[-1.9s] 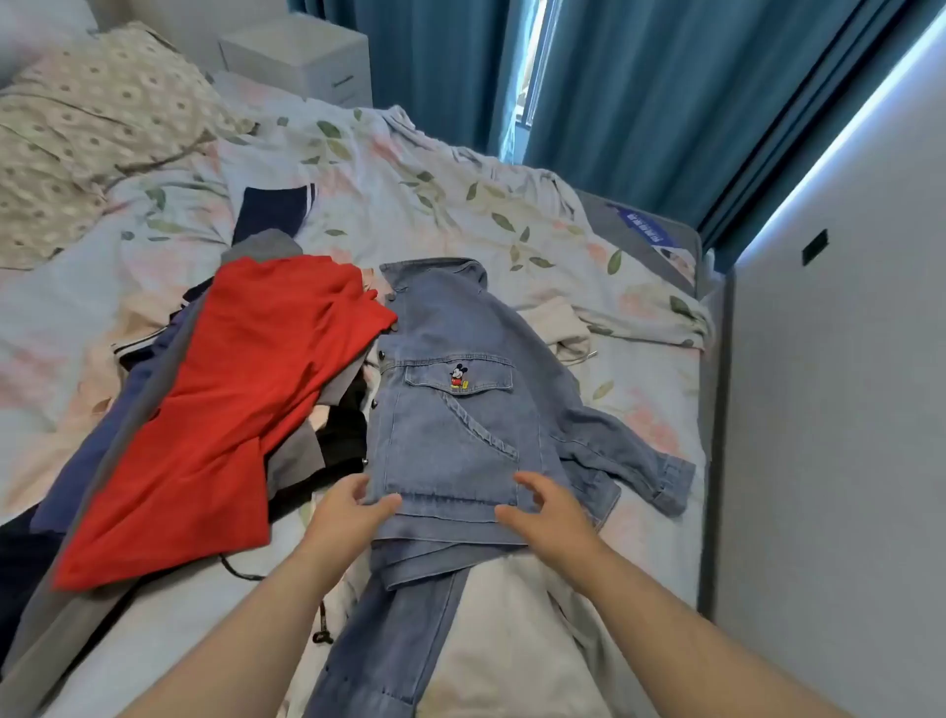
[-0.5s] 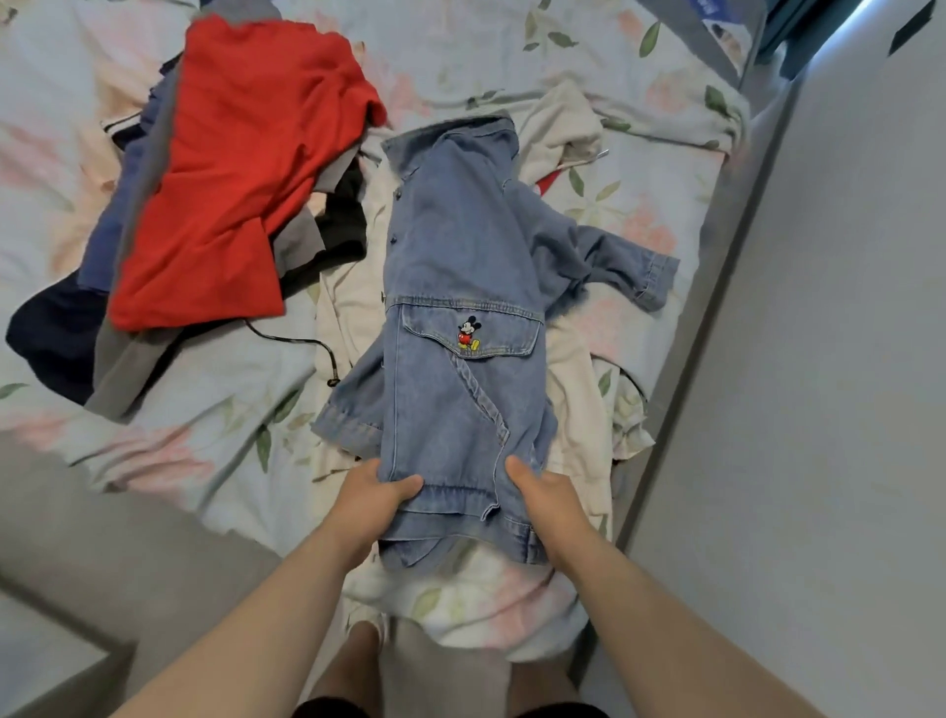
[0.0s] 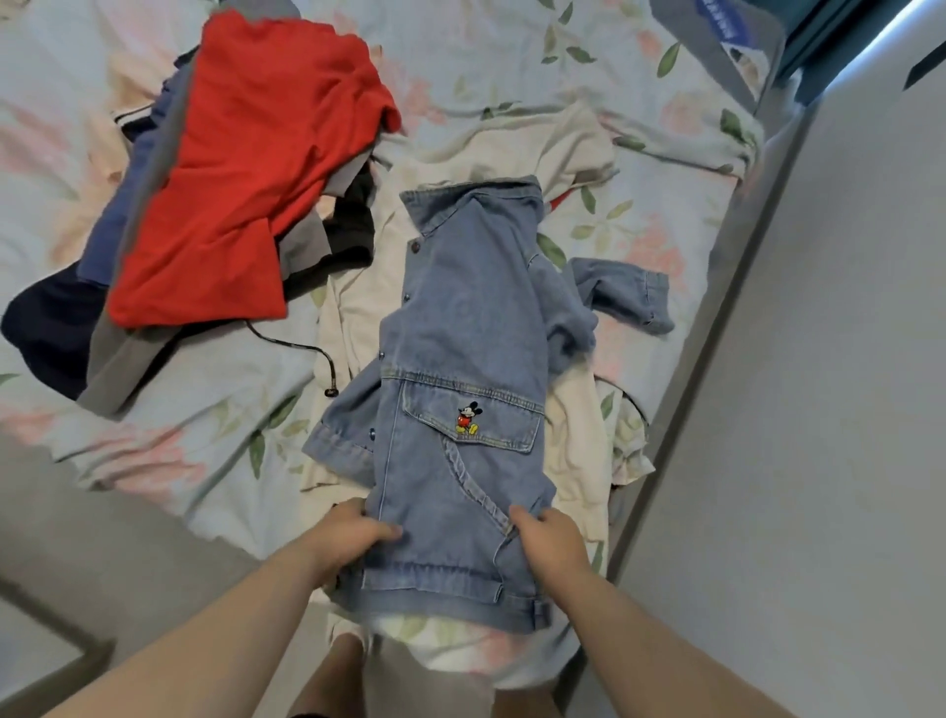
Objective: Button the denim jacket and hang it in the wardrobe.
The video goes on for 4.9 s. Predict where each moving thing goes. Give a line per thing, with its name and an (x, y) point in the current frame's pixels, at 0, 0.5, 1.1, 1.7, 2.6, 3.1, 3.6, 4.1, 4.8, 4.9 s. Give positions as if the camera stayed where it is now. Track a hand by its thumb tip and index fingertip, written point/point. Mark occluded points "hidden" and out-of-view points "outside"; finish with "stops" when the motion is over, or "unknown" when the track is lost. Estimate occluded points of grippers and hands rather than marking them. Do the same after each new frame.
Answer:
blue denim jacket: (466, 392) (465, 385) (484, 389) (521, 392) hidden hidden hidden hidden hidden hidden
left hand: (399, 538)/(394, 523) (426, 329)/(402, 326) (473, 362)/(486, 358) (535, 302)/(511, 285) unknown
right hand: (512, 511)/(527, 538) (490, 368)/(499, 359) (492, 270)/(512, 278) (543, 336)/(535, 323) unknown

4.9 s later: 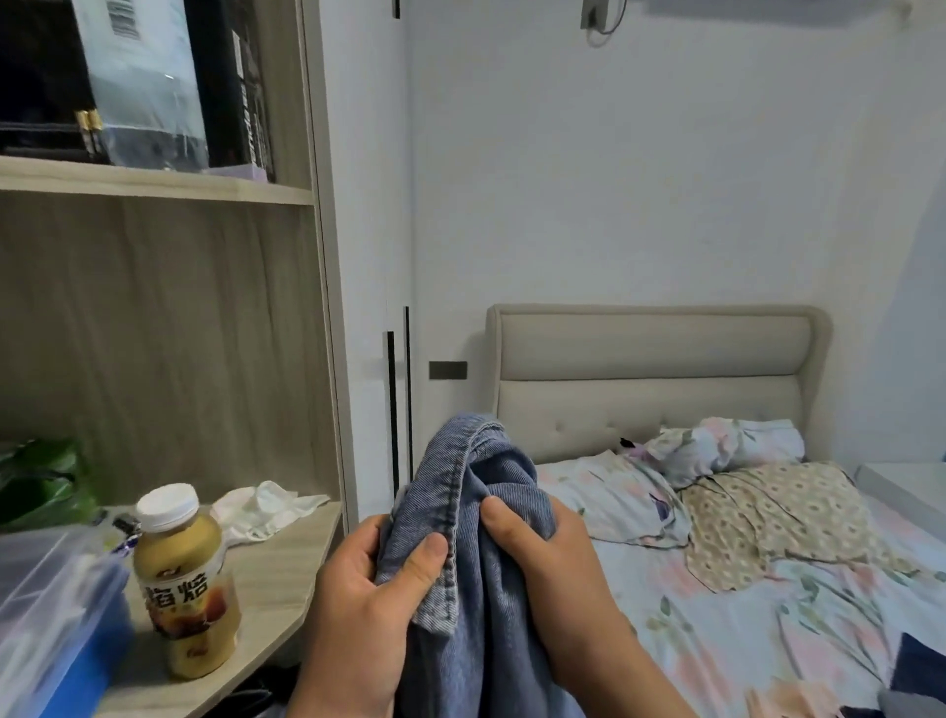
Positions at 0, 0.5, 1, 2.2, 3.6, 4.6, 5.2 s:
blue denim jacket: (476, 577) (469, 424) (443, 402) (428, 388) (474, 383) (448, 373) (429, 392)
white wardrobe door with black handle: (396, 289) (396, 289) (396, 289) (395, 288) (458, 297) (462, 310) (462, 310)
left hand: (451, 543)/(438, 514) (452, 406)/(439, 405) (429, 392)/(419, 387) (400, 377)/(401, 380) (457, 360)/(456, 359) (439, 364)/(432, 356) (409, 383)/(405, 380)
right hand: (484, 505)/(472, 507) (473, 389)/(468, 393) (444, 374)/(447, 373) (390, 348)/(395, 350) (503, 333)/(499, 328) (442, 348)/(437, 349) (401, 355)/(401, 355)

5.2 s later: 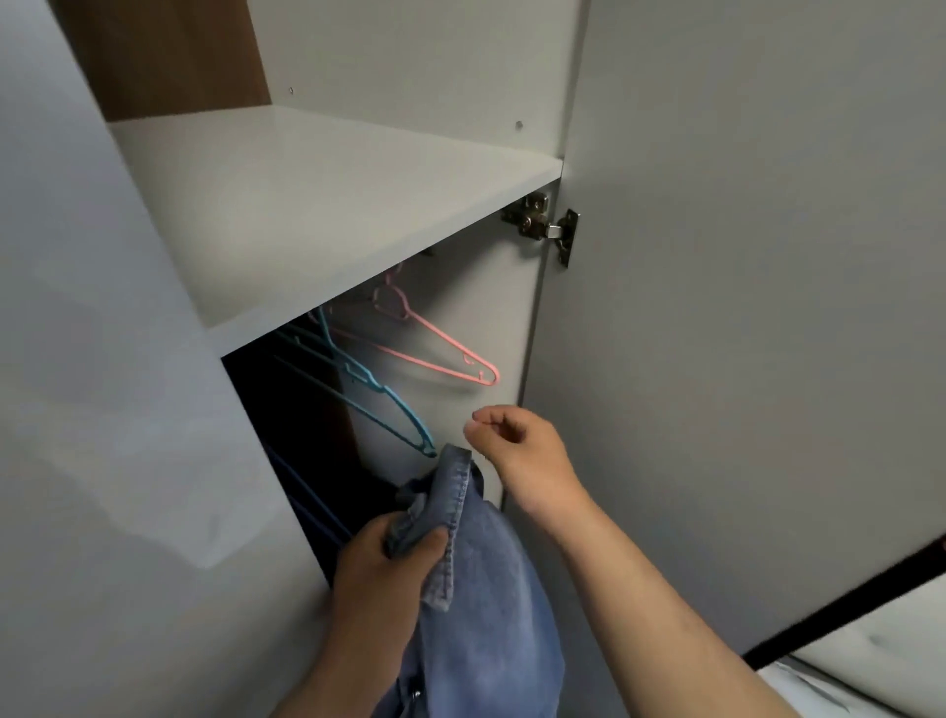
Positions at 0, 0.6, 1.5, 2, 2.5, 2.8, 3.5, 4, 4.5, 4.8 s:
blue denim jacket: (480, 600) (463, 591) (466, 636) outside hidden hidden hidden hidden hidden hidden
light blue plastic hanger: (347, 378) (348, 371) (418, 423) outside hidden hidden hidden hidden hidden hidden
left hand: (443, 532)/(434, 521) (430, 523)/(421, 512) (443, 547)/(438, 548) outside unknown
right hand: (468, 430)/(469, 427) (396, 423)/(396, 434) (491, 518)/(463, 495) outside unknown

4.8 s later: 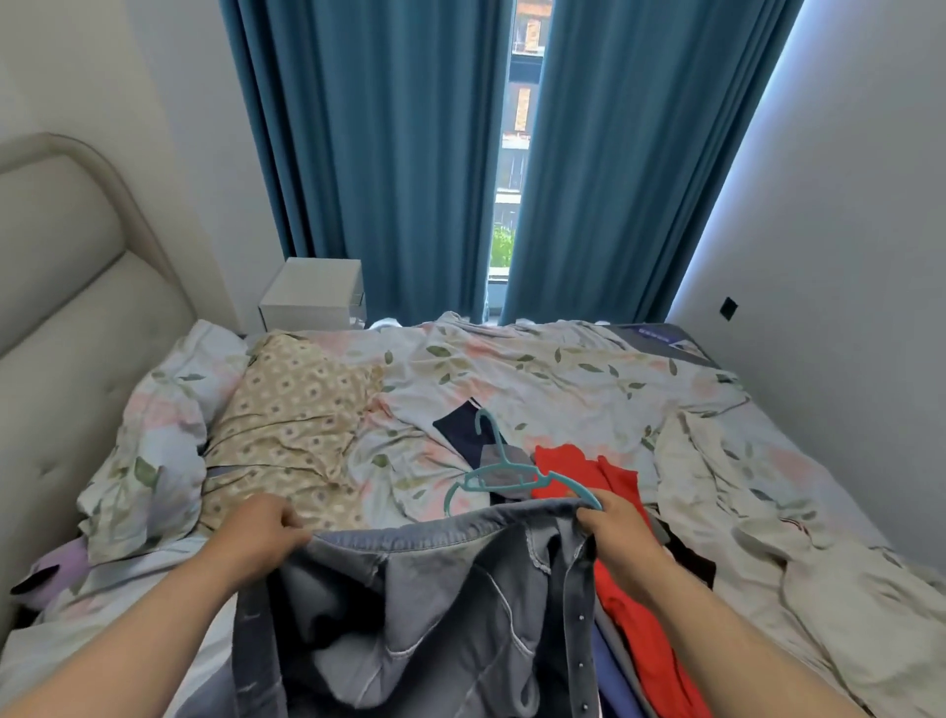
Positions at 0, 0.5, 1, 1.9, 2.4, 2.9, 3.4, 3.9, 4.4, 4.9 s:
blue denim jacket: (429, 622) (430, 522) (418, 514) (441, 551) (420, 549) (434, 566) (427, 557) (416, 539) (406, 525) (402, 537)
light blue plastic hanger: (510, 478) (496, 433) (479, 439) (512, 449) (429, 525) (433, 534) (436, 526) (429, 483) (414, 453) (414, 453)
left hand: (307, 542)/(287, 547) (320, 441)/(319, 447) (342, 458)/(341, 445) (363, 474)/(365, 483) (390, 476)/(396, 477) (369, 538)/(364, 539) (375, 515)/(367, 518) (384, 475)/(376, 478) (384, 479)/(370, 463) (361, 586)/(357, 591)
right hand: (584, 522)/(559, 507) (541, 474)/(533, 464) (512, 470)/(505, 457) (577, 447)/(567, 450) (485, 512)/(481, 518) (501, 519)/(507, 530) (472, 504)/(465, 504) (449, 478)/(454, 466) (451, 482)/(458, 466) (500, 584)/(501, 583)

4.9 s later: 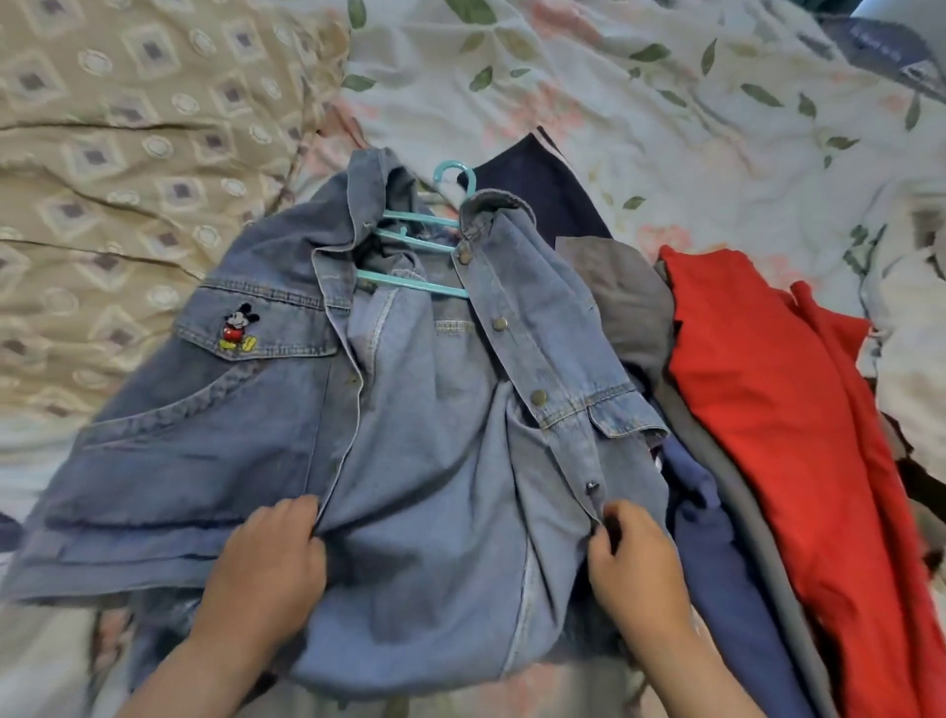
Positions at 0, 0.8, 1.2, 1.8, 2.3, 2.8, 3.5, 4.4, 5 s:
blue denim jacket: (399, 429) (383, 438) (383, 433) (377, 428) (378, 428) (382, 426) (379, 431) stops
left hand: (311, 546)/(306, 539) (344, 611)/(330, 595) (357, 617)/(331, 608) (329, 591)/(339, 591) (325, 585)/(340, 584) (326, 595)/(352, 595) (350, 592)/(360, 571) (377, 593)/(363, 583) (374, 577)/(366, 582)
right hand: (599, 533)/(600, 531) (450, 535)/(461, 549) (444, 592)/(429, 581) (355, 595)/(356, 578) (351, 593)/(346, 583) (356, 598)/(363, 586) (369, 581)/(363, 582) (384, 575)/(393, 569) (386, 581)/(394, 569)

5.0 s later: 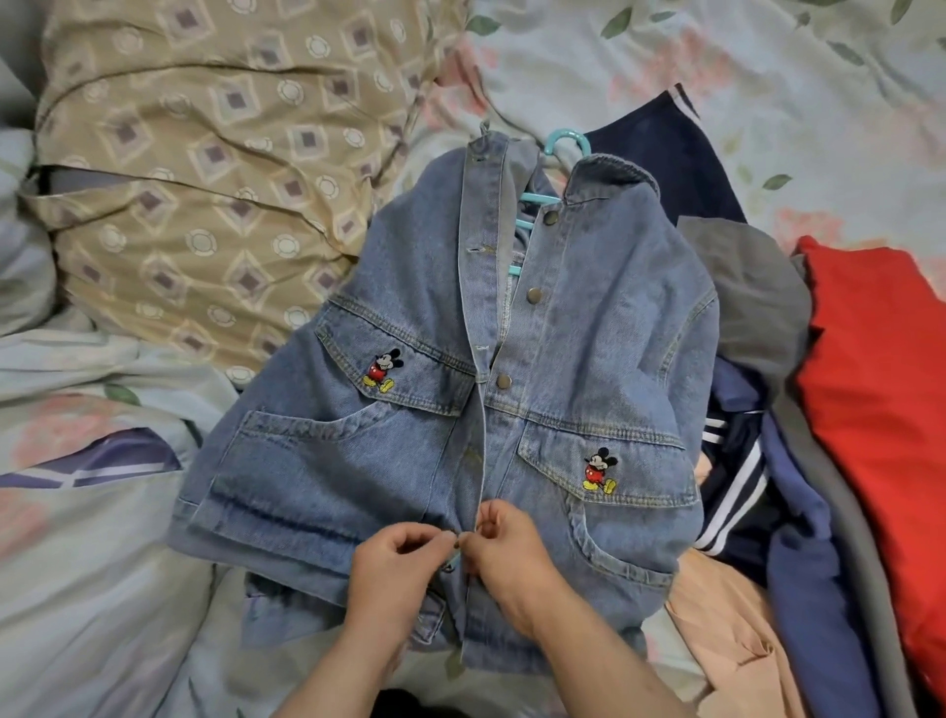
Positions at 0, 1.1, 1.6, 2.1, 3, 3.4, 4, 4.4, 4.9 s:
left hand: (453, 536)/(448, 540) (430, 536)/(431, 533) (434, 459)/(442, 464) (453, 467)/(447, 480) (472, 477)/(474, 466) (466, 482)/(468, 468) (461, 471)/(463, 462) (471, 473)/(470, 474) (458, 396)/(470, 389)
right hand: (463, 541)/(473, 533) (488, 508)/(479, 508) (493, 475)/(477, 458) (473, 463)/(475, 460) (473, 465)/(476, 459) (470, 468)/(480, 477) (482, 464)/(483, 467) (519, 426)/(523, 439) (532, 407)/(519, 398)

